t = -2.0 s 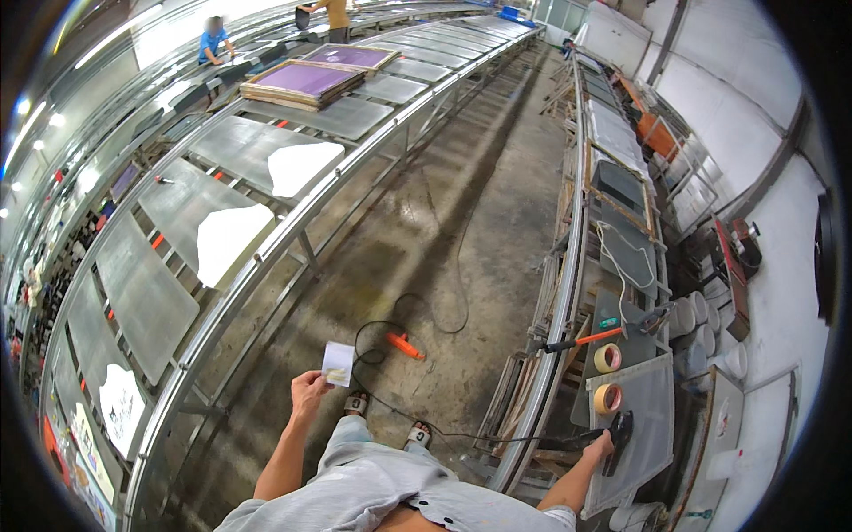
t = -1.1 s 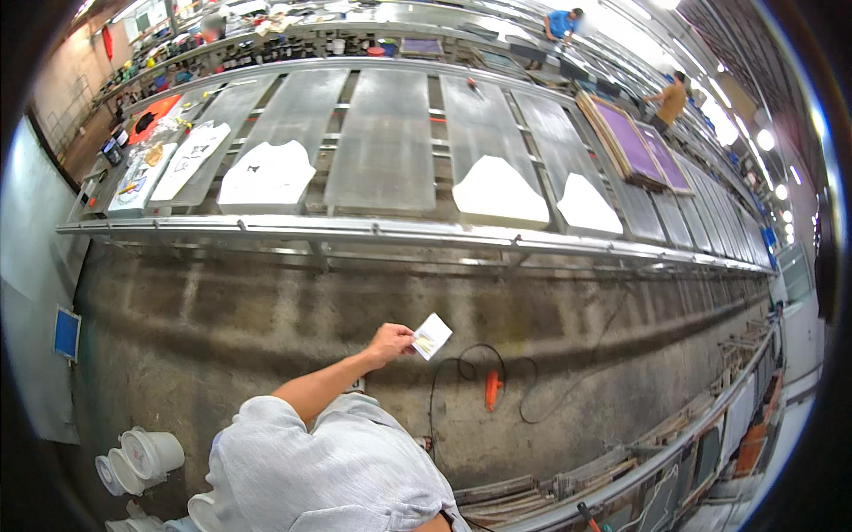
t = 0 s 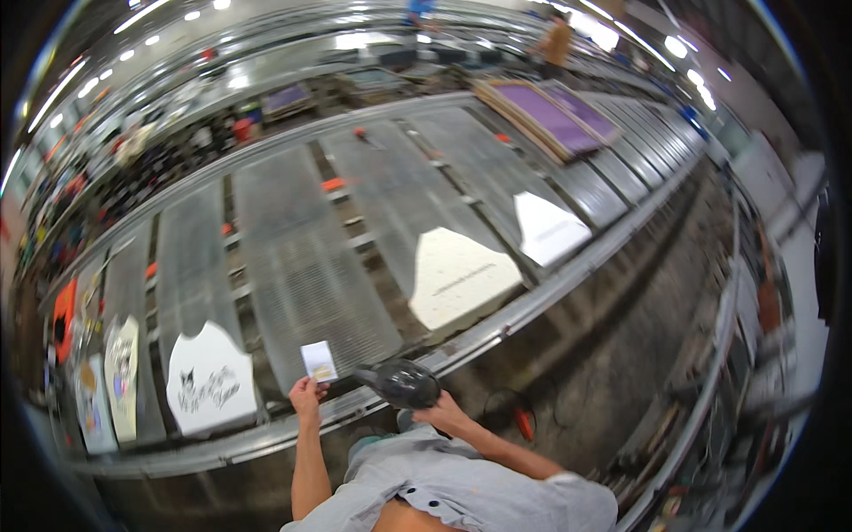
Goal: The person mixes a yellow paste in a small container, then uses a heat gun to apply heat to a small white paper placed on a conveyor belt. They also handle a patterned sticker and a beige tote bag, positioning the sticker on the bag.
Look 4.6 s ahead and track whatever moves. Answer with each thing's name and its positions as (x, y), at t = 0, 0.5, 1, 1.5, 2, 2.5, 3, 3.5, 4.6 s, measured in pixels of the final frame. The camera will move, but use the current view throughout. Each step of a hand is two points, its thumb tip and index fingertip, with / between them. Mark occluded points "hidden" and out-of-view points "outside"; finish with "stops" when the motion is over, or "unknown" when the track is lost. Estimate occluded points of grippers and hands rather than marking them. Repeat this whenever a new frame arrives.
small white paper with yellow paint streaks: (318, 360) (342, 343) stops
black heat gun: (401, 383) (391, 360) (395, 351) (379, 345) (379, 339) (380, 343) (395, 368) (354, 391) (357, 376)
left hand: (313, 378)/(316, 376) (332, 357)/(334, 357) (344, 360)/(345, 362) (338, 367)/(343, 368) (326, 377)/(329, 378) (350, 390)/(349, 390) (306, 355)/(306, 353) (305, 327)/(305, 325) (298, 370)/(298, 376)
right hand: (415, 414)/(410, 403) (395, 384)/(400, 373) (394, 383)/(394, 372) (381, 374)/(381, 364) (378, 369)/(381, 359) (383, 373)/(385, 361) (397, 393)/(398, 378) (359, 408)/(360, 385) (361, 392)/(364, 380)

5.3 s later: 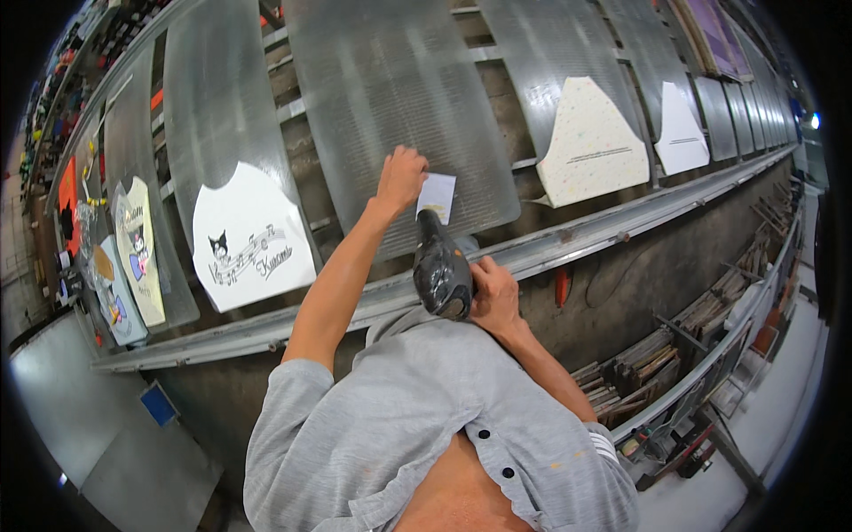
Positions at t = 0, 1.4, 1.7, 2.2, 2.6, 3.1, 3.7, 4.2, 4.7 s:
black heat gun: (441, 270) (457, 270) (458, 266) (451, 258) (446, 253) (447, 251) (448, 248) (453, 256) (454, 259)
left hand: (423, 176)/(423, 171) (434, 166)/(431, 169) (364, 175)/(363, 172) (328, 215)/(333, 212) (335, 209)/(344, 214) (340, 208)/(345, 212) (351, 207)/(356, 210) (387, 179)/(384, 176) (423, 175)/(423, 174)
right hand: (471, 293)/(467, 269) (478, 289)/(486, 274) (471, 286)/(481, 272) (473, 279)/(475, 259) (462, 278)/(469, 256) (463, 275)/(468, 252) (465, 274)/(470, 251) (476, 279)/(478, 260) (472, 278)/(480, 265)

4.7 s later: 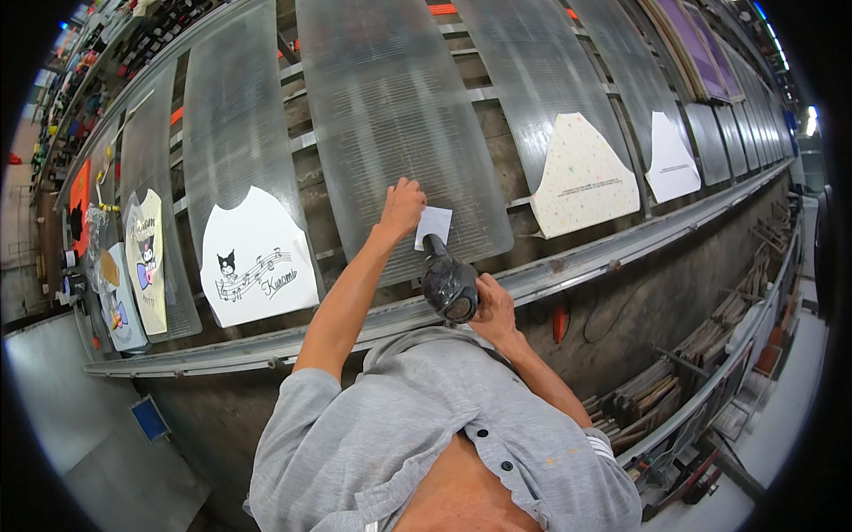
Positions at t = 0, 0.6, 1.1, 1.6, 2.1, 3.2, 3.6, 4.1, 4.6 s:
small white paper with yellow paint streaks: (434, 226) (434, 226) (422, 217) (393, 335) (393, 409) (258, 421) (241, 400) (246, 386) (234, 377)
black heat gun: (449, 283) (442, 281) (497, 300) (467, 273) (454, 260) (446, 265) stops
left hand: (424, 207)/(424, 206) (421, 207)/(419, 208) (396, 216)/(395, 217) (367, 333)/(371, 330) (381, 408)/(383, 404) (249, 422)/(260, 410) (226, 400)/(242, 392) (230, 384)/(242, 384) (230, 382)/(237, 377)
right hand: (466, 304)/(475, 291) (460, 307)/(463, 286) (493, 324)/(499, 315) (487, 295)/(489, 265) (480, 296)/(488, 277) (261, 413)/(260, 405) (242, 393)/(242, 388) (245, 379)/(244, 375) (229, 376)/(231, 368)

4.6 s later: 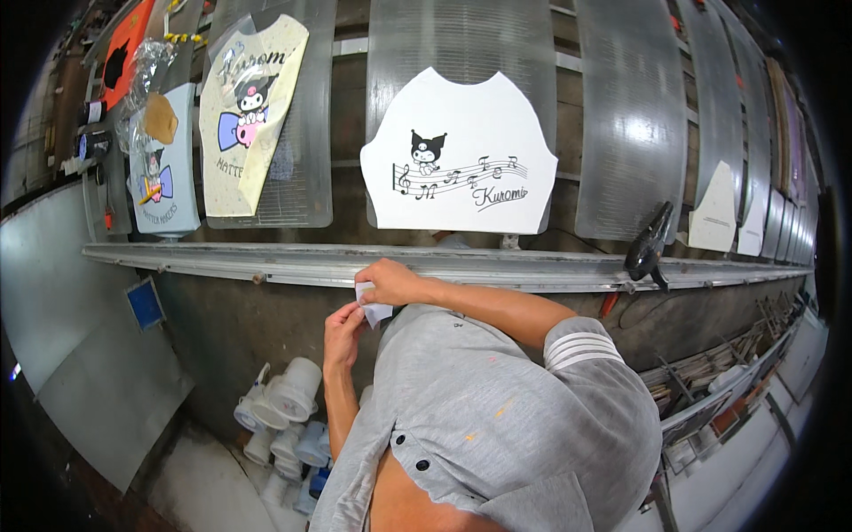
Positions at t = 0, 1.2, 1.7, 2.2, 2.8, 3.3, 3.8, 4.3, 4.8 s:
small white paper with yellow paint streaks: (374, 305) (238, 349) (205, 342) (187, 337) (110, 284) (93, 271) (72, 240) (65, 222) (56, 181)
left hand: (360, 309)/(367, 301) (237, 359)/(238, 354) (239, 368)/(240, 367) (187, 341)/(188, 339) (108, 291)/(110, 288) (92, 277)/(94, 274) (71, 245)/(73, 242) (63, 225)/(66, 222) (54, 177)/(56, 177)
right hand: (364, 301)/(362, 289) (209, 341)/(219, 332) (171, 346)/(176, 340) (145, 308)/(149, 304) (108, 281)/(114, 281) (88, 254)/(93, 253) (70, 226)/(74, 229) (64, 222)/(66, 222) (55, 179)/(57, 179)

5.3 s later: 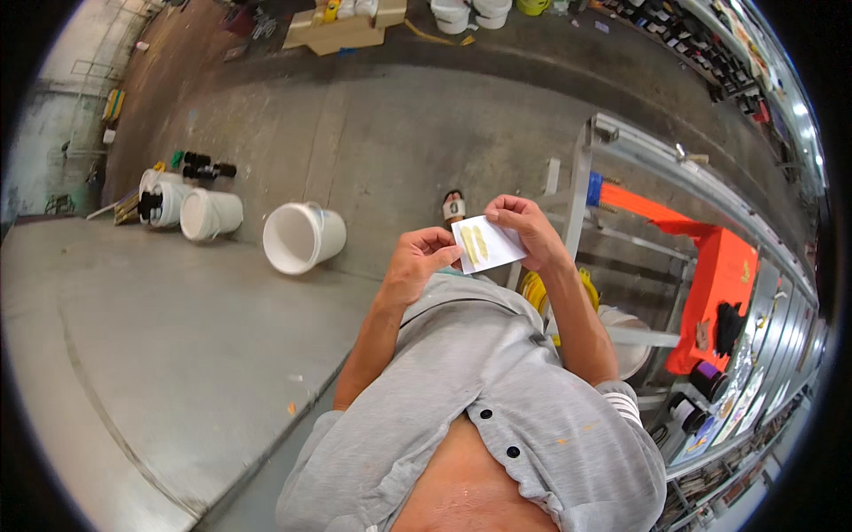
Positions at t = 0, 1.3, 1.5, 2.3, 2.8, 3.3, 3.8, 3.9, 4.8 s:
small white paper with yellow paint streaks: (487, 243) (648, 0) (678, 14) (755, 78) (780, 112) (790, 122) (785, 112) (782, 108) (785, 129)
left hand: (458, 253)/(461, 251) outside/(645, 0) (671, 2)/(671, 9) (754, 73)/(753, 76) (779, 106)/(779, 109) (791, 117)/(790, 120) (784, 110)/(783, 111) stops
right hand: (490, 216)/(489, 218) (646, 2)/(652, 3) (677, 15)/(682, 17) (760, 82)/(756, 81) (783, 116)/(780, 115) (792, 125)/(791, 125) (785, 110)/(784, 109) (783, 108)/(782, 107) (788, 129)/(786, 129)

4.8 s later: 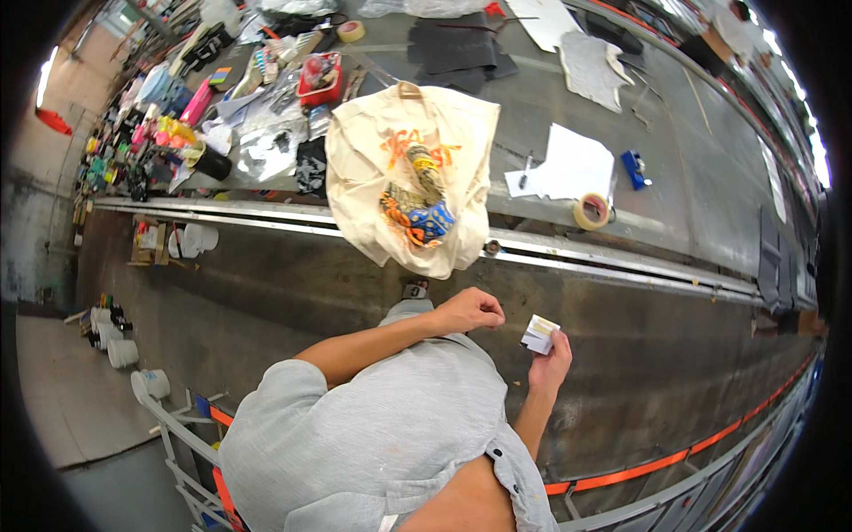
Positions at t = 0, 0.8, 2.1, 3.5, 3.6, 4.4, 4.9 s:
small white paper with yellow paint streaks: (541, 334) (491, 271) (449, 181) (431, 217) (432, 215) (479, 232) (473, 237)
beige shirt with colorful print: (411, 177) (406, 173) (412, 131) (428, 157) (428, 155) (462, 162) (460, 159)
left hand: (500, 320)/(499, 322) (429, 191)/(422, 206) (432, 149)/(440, 145) (427, 188)/(433, 192) (427, 188)/(434, 191) (470, 200)/(476, 200) (470, 209)/(477, 203)
right hand: (555, 332)/(553, 329) (509, 264)/(506, 264) (470, 167)/(466, 167) (445, 200)/(447, 215) (445, 199)/(448, 215) (494, 218)/(492, 226) (490, 220)/(487, 228)

